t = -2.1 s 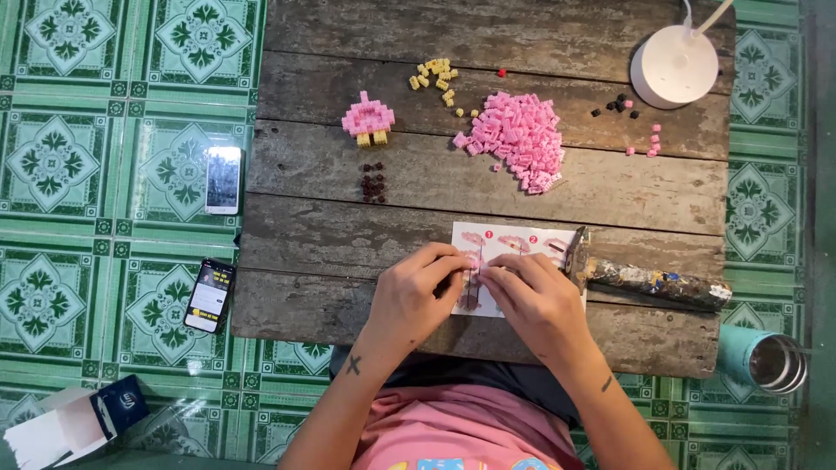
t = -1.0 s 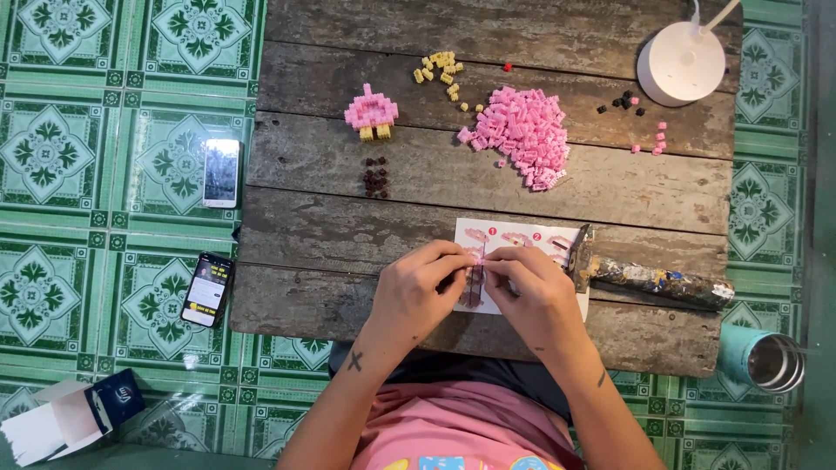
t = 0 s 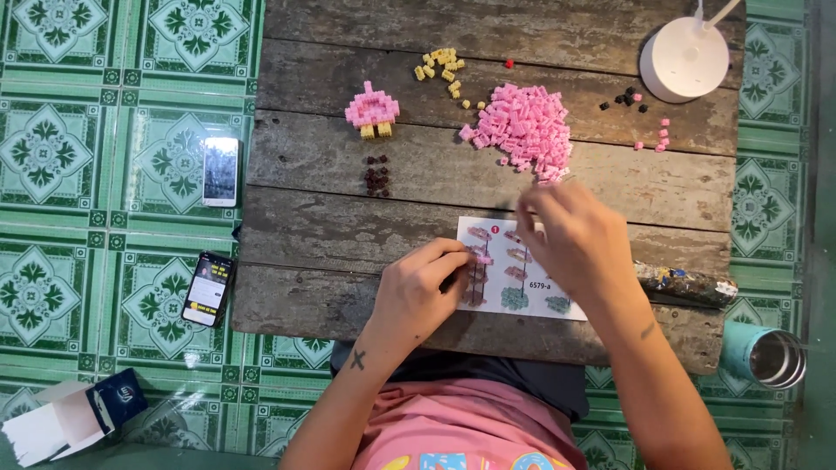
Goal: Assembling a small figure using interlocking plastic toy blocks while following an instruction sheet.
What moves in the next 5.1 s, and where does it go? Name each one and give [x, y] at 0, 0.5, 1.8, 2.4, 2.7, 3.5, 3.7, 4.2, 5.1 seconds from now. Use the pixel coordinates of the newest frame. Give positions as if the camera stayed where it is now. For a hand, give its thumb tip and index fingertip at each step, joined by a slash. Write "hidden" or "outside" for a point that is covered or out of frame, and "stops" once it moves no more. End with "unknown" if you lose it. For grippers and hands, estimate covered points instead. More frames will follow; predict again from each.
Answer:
left hand: [464, 266]/[472, 260] [467, 262]/[477, 260] [469, 265]/[477, 261] [470, 272]/[487, 266] [470, 271]/[482, 268] [472, 265]/[477, 260] stops
right hand: [525, 212]/[524, 205] [507, 267]/[501, 265] [506, 267]/[502, 266] [554, 177]/[557, 166] [548, 203]/[546, 196] [515, 274]/[507, 268] [515, 274]/[508, 269] [509, 269]/[501, 268] [549, 216]/[546, 213]

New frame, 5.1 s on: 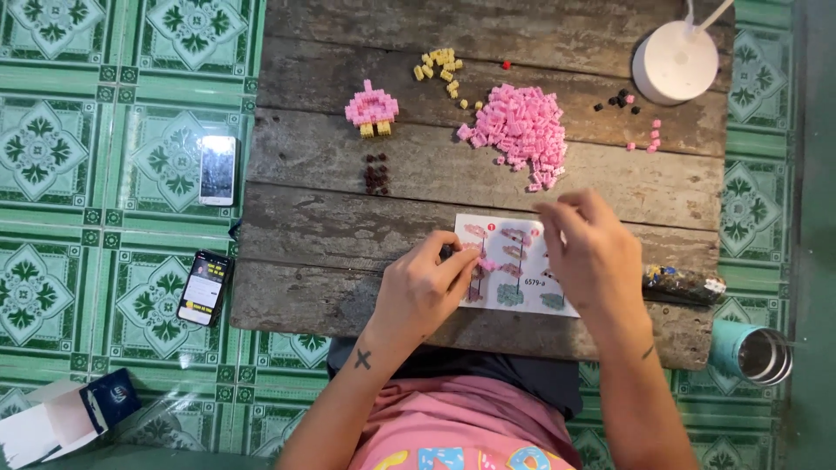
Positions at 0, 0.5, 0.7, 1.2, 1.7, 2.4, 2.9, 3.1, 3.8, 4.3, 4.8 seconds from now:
small pink block assembly: [487, 265] [486, 254] [476, 251] [482, 258] [482, 260] [481, 259] [486, 276] [496, 281] [493, 281] [477, 273] [477, 272]
left hand: [469, 261]/[474, 257] [468, 261]/[470, 253] [468, 257]/[472, 250] [478, 273]/[479, 252] [480, 272]/[478, 260] [477, 272]/[478, 260] [482, 274]/[488, 261] [490, 286]/[484, 270] [478, 286]/[475, 270] [463, 282]/[472, 273] [466, 283]/[472, 273]
right hand: [543, 214]/[540, 211] [514, 225]/[505, 215] [513, 241]/[502, 237] [496, 264]/[493, 249] [494, 262]/[487, 248] [490, 264]/[484, 250] [490, 204]/[492, 192] [482, 146]/[490, 142] [498, 249]/[505, 253] [488, 276]/[484, 271] [487, 273]/[482, 269]

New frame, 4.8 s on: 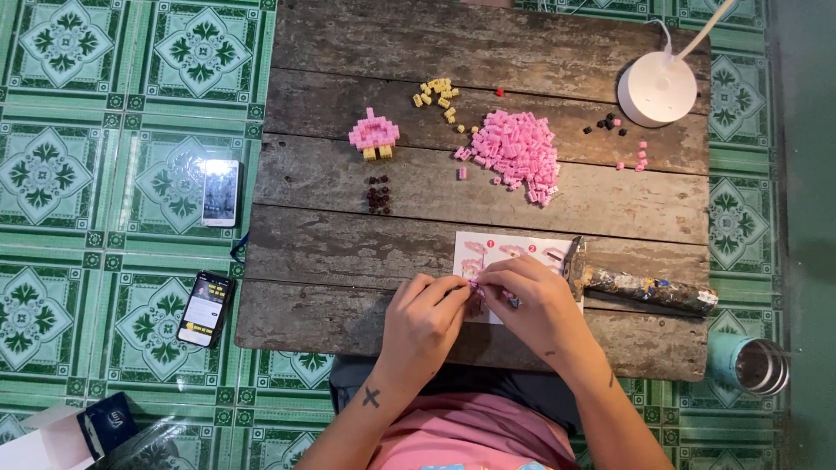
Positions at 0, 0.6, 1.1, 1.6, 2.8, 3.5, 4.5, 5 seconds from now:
small pink block assembly: [474, 286] [474, 285] [473, 287] [492, 293] [483, 287] [480, 282] [491, 293] [489, 292]
small pink block: [462, 172] [462, 172] [462, 172] [464, 172] [486, 279] hidden hidden hidden
right hand: [484, 286]/[479, 283] [487, 288]/[481, 284] [489, 301]/[478, 286] [465, 174]/[478, 172] [492, 293]/[495, 285] [486, 290]/[487, 285] [507, 269]/[512, 267] [505, 285]/[504, 280]

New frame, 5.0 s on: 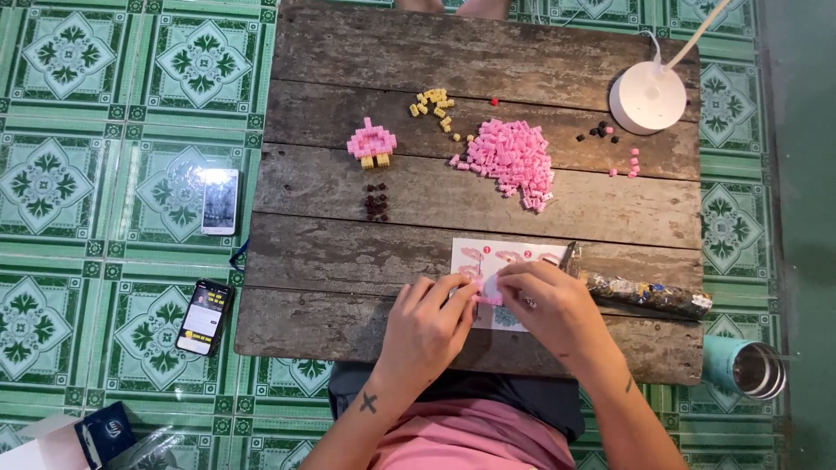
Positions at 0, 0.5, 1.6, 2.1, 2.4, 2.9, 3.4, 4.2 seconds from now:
right hand: [502, 289]/[501, 285] [489, 293]/[491, 291] [515, 221]/[515, 222] [523, 292]/[513, 279] [516, 280]/[512, 274] [511, 283]/[508, 276] [498, 288]/[494, 289] [494, 288]/[490, 289]

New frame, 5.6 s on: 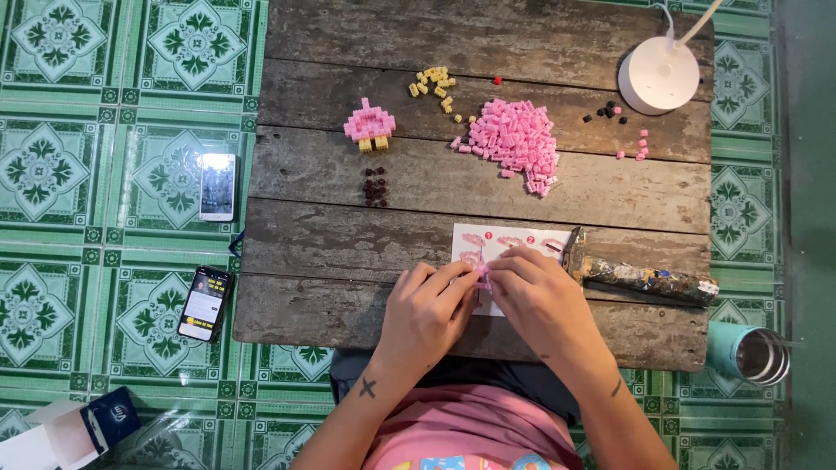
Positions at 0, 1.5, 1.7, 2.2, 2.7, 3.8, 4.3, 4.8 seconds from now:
small pink block assembly: [483, 273] [473, 131] [485, 135] [494, 140] [510, 151] [515, 154] [516, 153] [517, 146]
left hand: [472, 287]/[478, 279] [477, 146]/[473, 115] [491, 146]/[492, 115] [495, 151]/[497, 130] [507, 153]/[506, 135] [515, 153]/[515, 136] [518, 157]/[514, 138] [512, 154]/[508, 137]
right hand: [492, 276]/[491, 277] [541, 147]/[545, 125] [538, 149]/[535, 133] [534, 154]/[533, 137] [529, 160]/[529, 154] [525, 164]/[526, 152] [523, 165]/[522, 153] [522, 158]/[530, 135]

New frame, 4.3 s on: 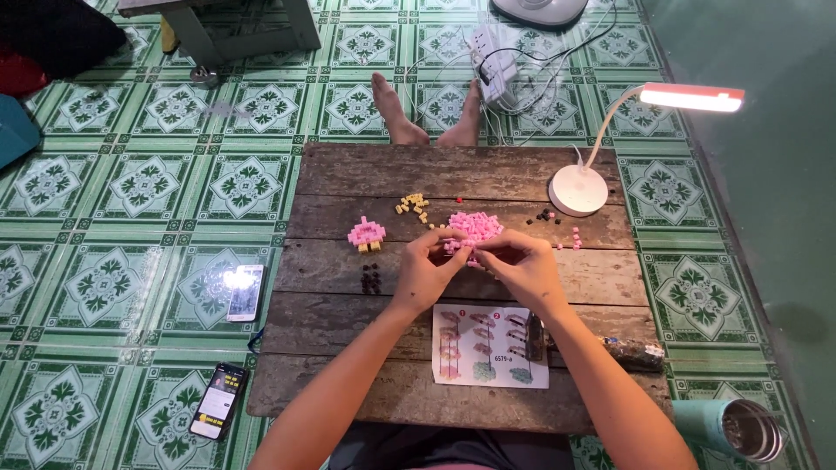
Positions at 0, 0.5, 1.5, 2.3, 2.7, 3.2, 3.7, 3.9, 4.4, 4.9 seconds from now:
pink block figure with yellow feet: [367, 234] [367, 234] [367, 234] [367, 234] [367, 234] [362, 232] [409, 242] [432, 255] [444, 265] [447, 262]
left hand: [473, 249]/[469, 236] [469, 247]/[465, 236] [470, 247]/[466, 237] [474, 251]/[475, 239] [470, 258]/[475, 241] [375, 244]/[366, 210] [415, 270]/[415, 226] [438, 282]/[443, 232] [452, 289]/[456, 236] [448, 270]/[451, 233]
right hand: [475, 253]/[474, 245] [476, 249]/[479, 233] [472, 252]/[477, 236] [478, 253]/[479, 242] [482, 252]/[482, 239] [478, 254]/[479, 242] [483, 248]/[483, 240] [481, 251]/[482, 244] [464, 266]/[466, 262] [465, 268]/[467, 261]

